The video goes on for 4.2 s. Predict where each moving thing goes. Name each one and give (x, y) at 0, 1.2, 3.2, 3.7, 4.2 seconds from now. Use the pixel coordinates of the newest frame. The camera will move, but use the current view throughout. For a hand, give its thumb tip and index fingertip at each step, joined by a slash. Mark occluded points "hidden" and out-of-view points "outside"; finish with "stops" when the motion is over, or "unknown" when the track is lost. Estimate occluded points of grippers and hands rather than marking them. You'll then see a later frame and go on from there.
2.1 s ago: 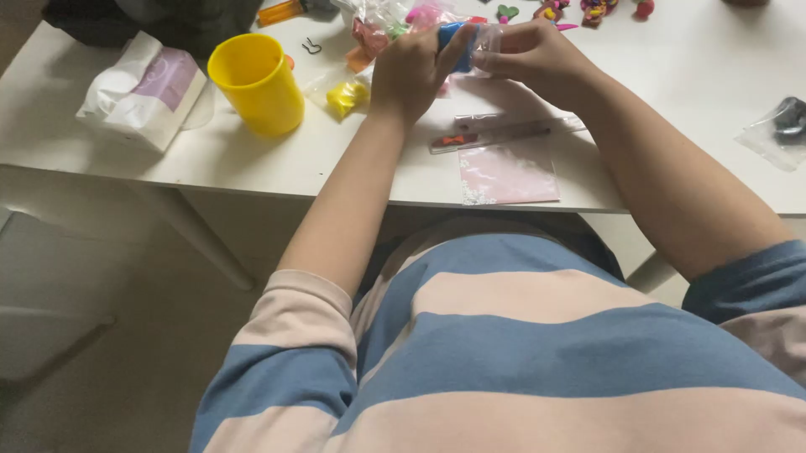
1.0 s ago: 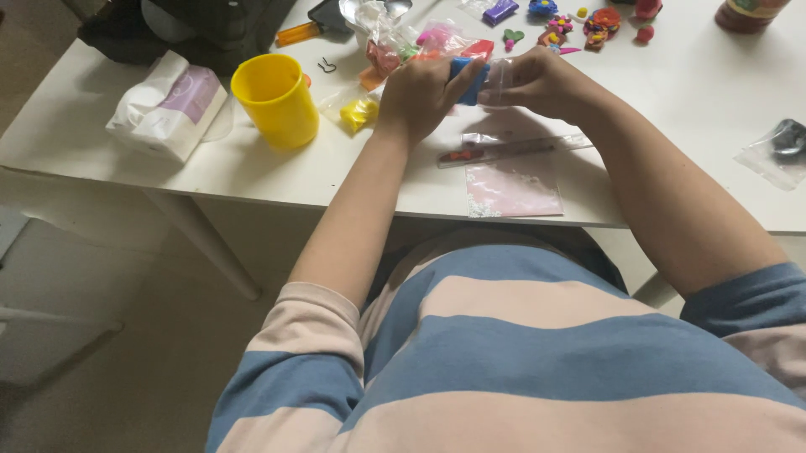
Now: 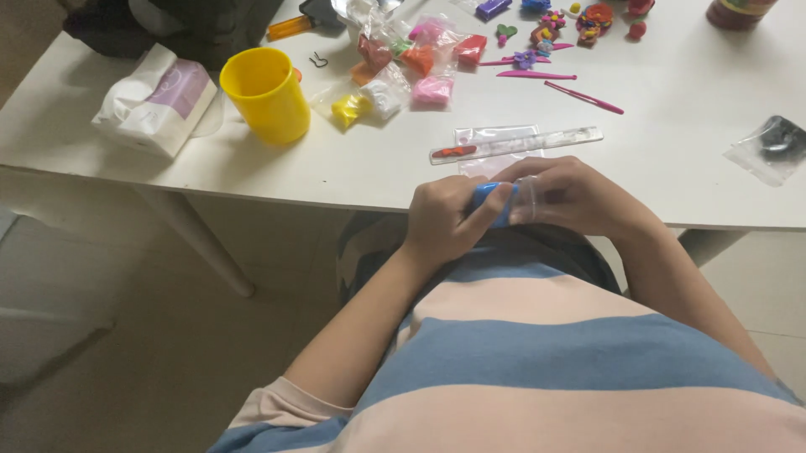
clear bag of blue clay: (504, 203) (502, 181) (640, 127) stops
left hand: (509, 188)/(477, 213) (32, 291)/(27, 165) outside unknown
right hand: (508, 220)/(514, 216) (528, 182)/(517, 187) unknown

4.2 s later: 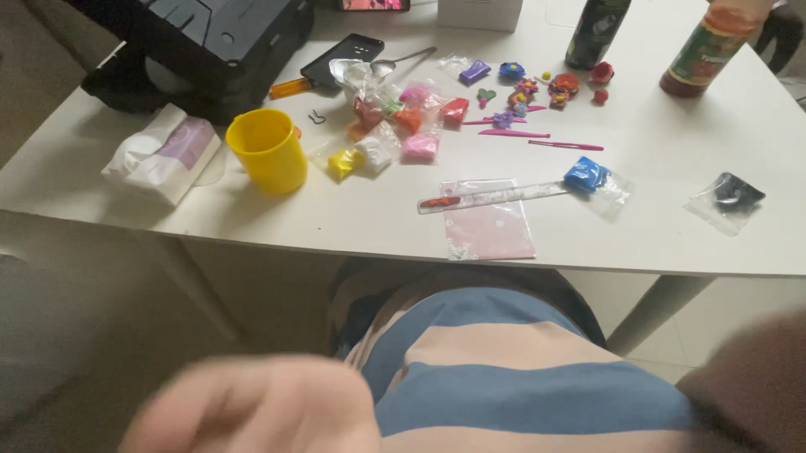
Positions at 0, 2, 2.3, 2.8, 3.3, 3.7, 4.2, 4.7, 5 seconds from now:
small piece of blue clay: hidden hidden hidden (482, 169) hidden hidden hidden (406, 215) (405, 215)
clear plastic strip with red clay: (497, 196) (497, 196) (497, 196) (497, 196) (497, 196) (497, 196) (497, 196) (498, 215) (500, 219)
pink patterned plastic pouch: (487, 221) (487, 221) (487, 221) (487, 221) (487, 221) (487, 221) (487, 221) (498, 244) (496, 242)
left hand: outside/(90, 439) (362, 225)/(386, 212) (367, 234)/(400, 201) (448, 197)/(460, 180) (481, 224)/(475, 199) (481, 224)/(476, 208) (484, 247)/(481, 239) (398, 220)/(411, 222) (397, 219)/(408, 223)

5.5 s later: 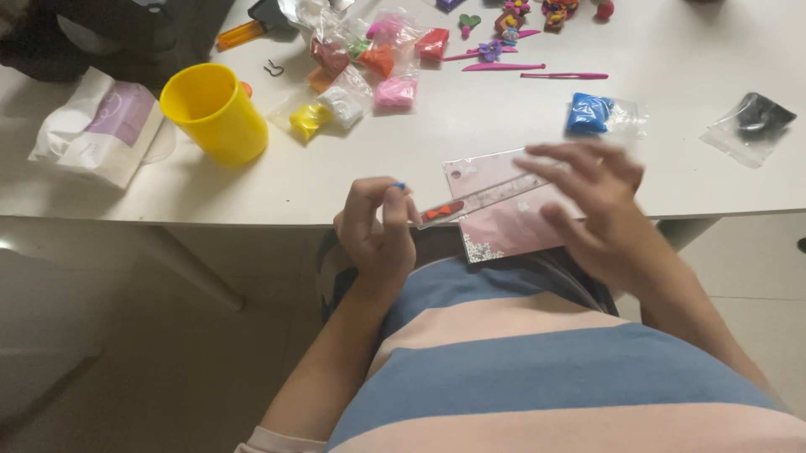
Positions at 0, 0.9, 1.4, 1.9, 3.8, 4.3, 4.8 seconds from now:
small piece of blue clay: (401, 186) hidden hidden (526, 256) hidden hidden hidden
left hand: (394, 187)/(403, 196) (439, 124)/(439, 143) (441, 157)/(448, 170) (514, 251)/(515, 263) unknown
right hand: (541, 204)/(516, 167) (445, 133)/(444, 123) (463, 150)/(457, 153) (535, 270)/(528, 258) unknown

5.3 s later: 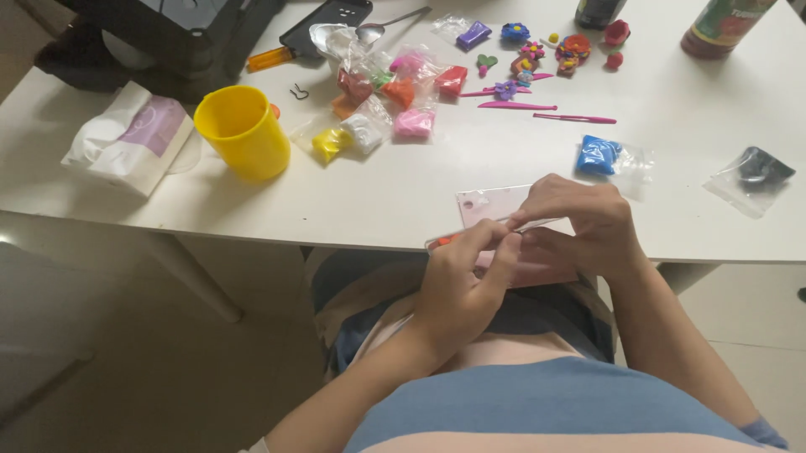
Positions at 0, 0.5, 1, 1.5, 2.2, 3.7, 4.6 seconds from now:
small piece of blue clay: hidden hidden hidden hidden (503, 239) (513, 252) (511, 244)
left hand: (512, 240)/(516, 256) (520, 237)/(522, 252) (521, 244)/(527, 248) (513, 248)/(501, 273) (512, 248)/(497, 265) (515, 259)/(500, 265) (513, 244)/(506, 243)
right hand: (516, 237)/(512, 231) (515, 239)/(512, 234) (521, 245)/(513, 224) (516, 246)/(508, 238) (521, 247)/(511, 240) (526, 298)/(508, 273) (535, 247)/(503, 249)

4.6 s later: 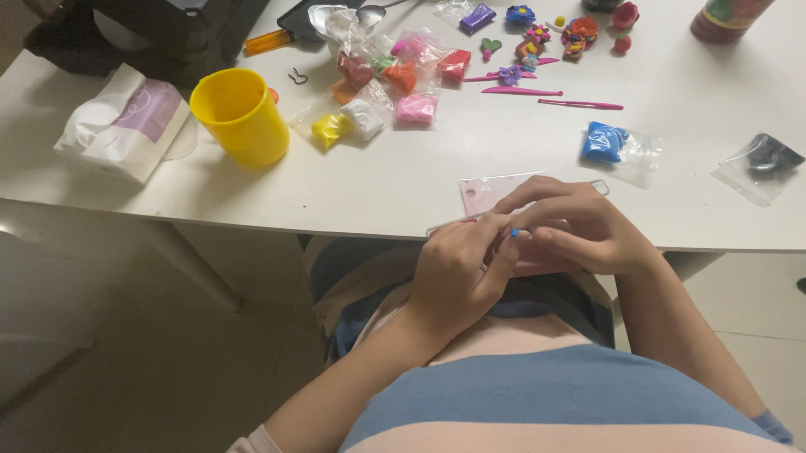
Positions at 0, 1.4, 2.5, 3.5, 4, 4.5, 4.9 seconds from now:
left hand: (519, 234)/(511, 232) (521, 242)/(520, 245) (528, 247)/(535, 237) (535, 256)/(530, 251) (519, 251)/(509, 262) (532, 261)/(509, 280) (538, 262)/(519, 275)
right hand: (541, 237)/(507, 239) (538, 228)/(514, 230) (540, 262)/(522, 237) (542, 262)/(519, 248) (536, 254)/(512, 242) (532, 264)/(521, 249) (533, 269)/(523, 254)

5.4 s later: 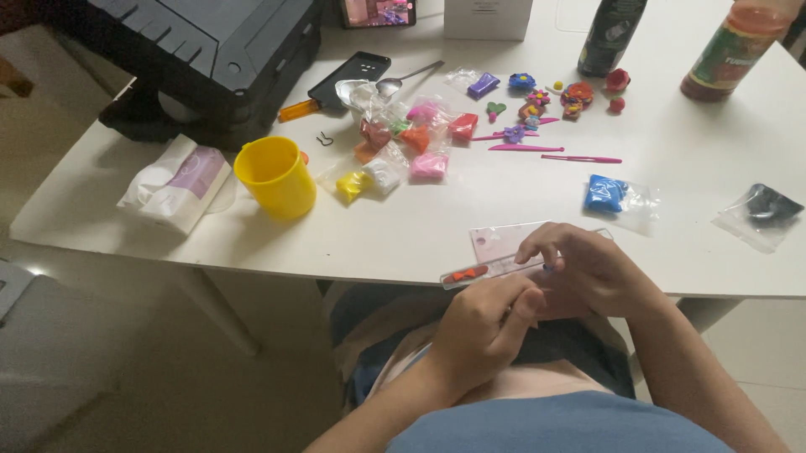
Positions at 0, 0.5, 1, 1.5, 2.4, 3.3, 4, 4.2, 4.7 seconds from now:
small piece of blue clay: (545, 267) (544, 278) (542, 289) (532, 280) hidden (544, 258) (539, 272) (537, 277) (533, 289)
left hand: (536, 297)/(532, 313) (544, 301)/(541, 297) (544, 299)/(538, 305) (521, 287)/(526, 292) (529, 289)/(542, 255) (527, 278)/(529, 276) (531, 277)/(522, 318) (527, 275)/(524, 308) (530, 282)/(525, 313)
right hand: (567, 267)/(554, 273) (562, 286)/(542, 294) (546, 280)/(534, 281) (540, 280)/(525, 270) (541, 265)/(536, 261) (544, 265)/(537, 271) (583, 304)/(510, 282) (579, 307)/(506, 277) (583, 295)/(510, 261)

